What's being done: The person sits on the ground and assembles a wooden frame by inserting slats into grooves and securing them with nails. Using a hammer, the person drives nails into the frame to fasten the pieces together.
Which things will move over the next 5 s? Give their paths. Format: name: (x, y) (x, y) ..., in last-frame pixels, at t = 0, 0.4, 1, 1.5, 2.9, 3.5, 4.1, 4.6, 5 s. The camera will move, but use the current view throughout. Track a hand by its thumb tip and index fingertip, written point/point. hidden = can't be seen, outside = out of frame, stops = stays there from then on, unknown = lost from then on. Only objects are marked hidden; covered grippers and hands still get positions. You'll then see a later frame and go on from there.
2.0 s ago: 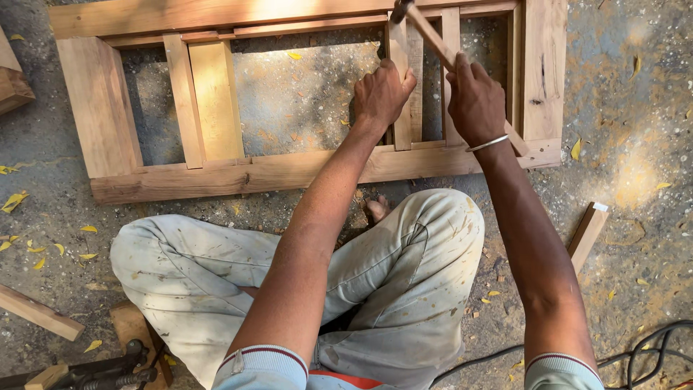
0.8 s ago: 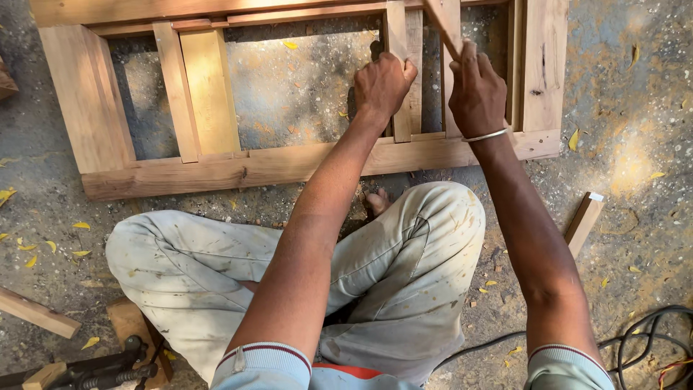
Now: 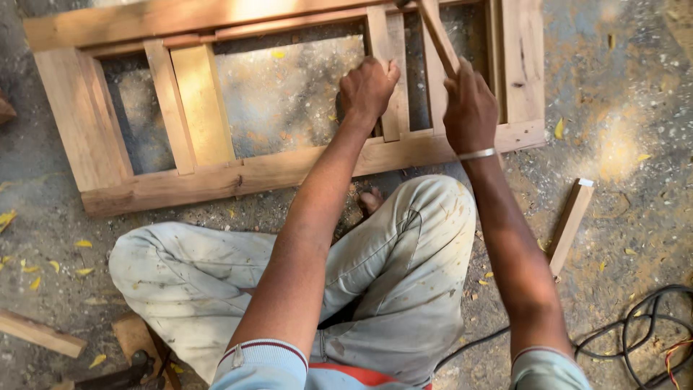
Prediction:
ball-peen hammer with wooden handle: (447, 56) (517, 261) (458, 167) (453, 171) (485, 361) (485, 361) (481, 280) (480, 277) (483, 286)
wooden slat with notched ends: (570, 227) (570, 227) (570, 227) (570, 227) (589, 245) (269, 262) (207, 108) (211, 99) (214, 98)
left hand: (395, 58)/(378, 78) (393, 110)/(360, 91) (391, 113)/(365, 100) (390, 111)/(362, 96) (251, 218)/(257, 207) (259, 248)/(270, 229) (221, 98)/(188, 74) (226, 94)/(190, 72) (220, 77)/(190, 72)
right hand: (448, 72)/(460, 57) (505, 271)/(495, 273) (461, 183)/(471, 156) (456, 181)/(464, 159) (565, 270)/(540, 247) (325, 284)/(315, 268) (475, 271)/(494, 283) (478, 267)/(482, 273) (483, 271)/(481, 279)

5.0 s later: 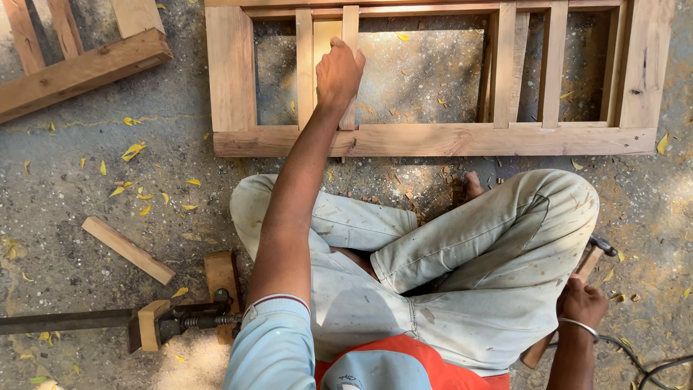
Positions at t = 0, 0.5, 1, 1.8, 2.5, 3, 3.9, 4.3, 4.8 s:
ball-peen hammer with wooden handle: (576, 284) (627, 162) (407, 113) (401, 124) (407, 124) (407, 123) (382, 25) (379, 22) (428, 24)
wooden slat with notched ends: (350, 67) (352, 69) (355, 65) (367, 86) (372, 87) (368, 85) (359, 70) stops
left hand: (361, 49)/(334, 42) (361, 44)/(344, 51) (362, 44)/(343, 48) (361, 49)/(357, 60) (361, 54)/(359, 64) (369, 53)/(356, 57) (357, 37)/(336, 24) stops
right hand: (576, 270)/(572, 278) (604, 173)/(595, 182) (416, 127)/(435, 119) (415, 133)/(432, 127) (416, 137)/(434, 132) (418, 135)/(438, 131) (397, 32)/(387, 12) (389, 31)/(380, 6) (441, 43)/(443, 27)

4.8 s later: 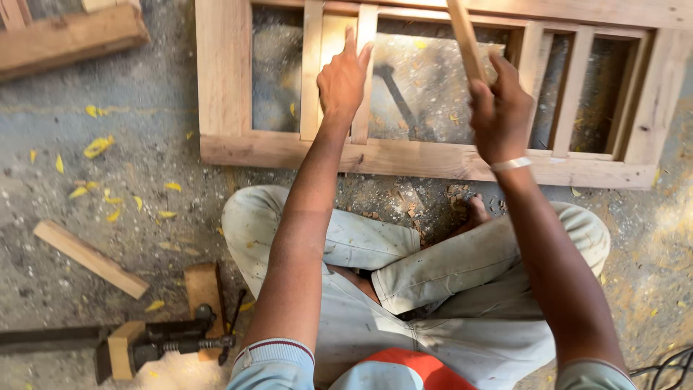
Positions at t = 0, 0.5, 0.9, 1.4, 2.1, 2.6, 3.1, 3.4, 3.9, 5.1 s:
ball-peen hammer with wooden handle: (470, 54) (640, 321) (556, 350) (573, 352) (573, 352) (573, 352) (573, 352) (573, 352) (573, 352) hidden
small purple box of nails: hidden hidden hidden (551, 260) (617, 250) (436, 192) (406, 204) (404, 202) (400, 211) (406, 196)
left hand: (371, 45)/(347, 25) (366, 107)/(355, 86) (338, 139)/(313, 119) (385, 197)/(382, 179) (345, 190)/(335, 175) (359, 172)/(348, 160) (381, 209)/(374, 202) (385, 251)/(381, 237) (400, 227)/(393, 208) (306, 124)/(305, 117)
right hand: (477, 73)/(479, 54) (595, 333)/(602, 340) (547, 330)/(546, 335) (529, 312)/(539, 315) (626, 258)/(622, 263) (462, 193)/(461, 191) (416, 208)/(412, 192) (407, 223)/(414, 221) (404, 217)/(403, 209) (540, 311)/(545, 321)

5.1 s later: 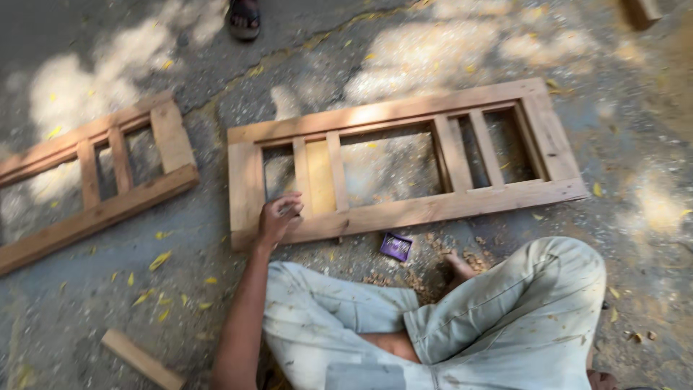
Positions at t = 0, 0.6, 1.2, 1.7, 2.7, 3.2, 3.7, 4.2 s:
ball-peen hammer with wooden handle: hidden (630, 361) (372, 230) (344, 229) (338, 238) (344, 238) (354, 234) (343, 235)
left hand: (301, 204)/(301, 201) (306, 214)/(306, 213) (305, 217)/(300, 206) (308, 215)/(305, 205) (309, 218)/(303, 201) (286, 204)/(299, 192) (289, 210)/(307, 195) (288, 210)/(305, 195)
right hand: (575, 344)/(590, 357) (610, 289)/(613, 282) (380, 273)/(386, 260) (369, 268)/(377, 257) (366, 269)/(368, 255) (365, 270)/(371, 260) (366, 268)/(371, 251) (369, 264)/(370, 249)

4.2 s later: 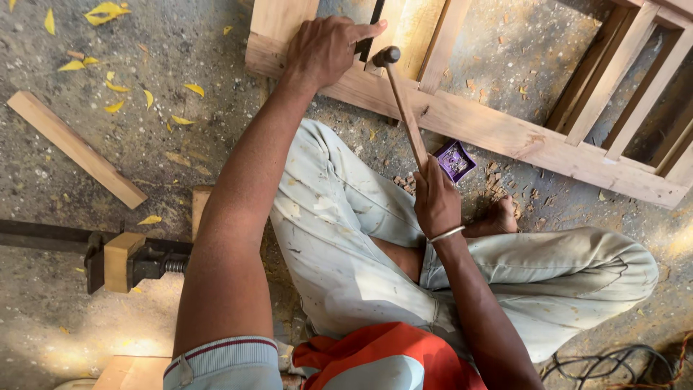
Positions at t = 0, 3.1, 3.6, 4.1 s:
ball-peen hammer with wooden handle: (409, 121) (431, 126) (414, 119) (447, 109)
right hand: (421, 175)/(433, 158) (434, 172)/(449, 154) (427, 174)/(441, 153) (443, 175)/(459, 157)

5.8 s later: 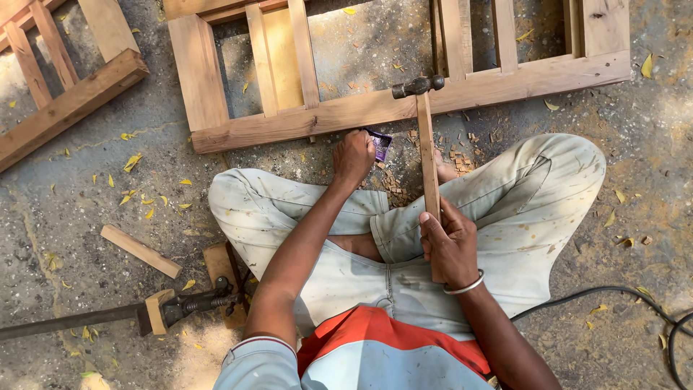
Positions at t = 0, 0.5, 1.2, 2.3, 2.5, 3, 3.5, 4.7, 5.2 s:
ball-peen hammer with wooden handle: (428, 163) (421, 166) (422, 163) (412, 159) (412, 160) (417, 183) (462, 202) (442, 150) (432, 158)
left hand: (370, 144)/(365, 147) (334, 138)/(330, 140) (372, 146)/(372, 142) (348, 135)/(353, 129) (346, 129)/(348, 122) (344, 140)/(340, 131) (332, 142)/(326, 114) (274, 106)/(267, 84) (301, 86)/(302, 81)
right hand: (423, 215)/(426, 192) (416, 215)/(419, 192) (416, 212)/(419, 189) (410, 206)/(409, 190) (408, 206)/(409, 191) (413, 228)/(412, 208) (447, 259)/(445, 237) (432, 198)/(436, 177) (426, 204)/(424, 190)

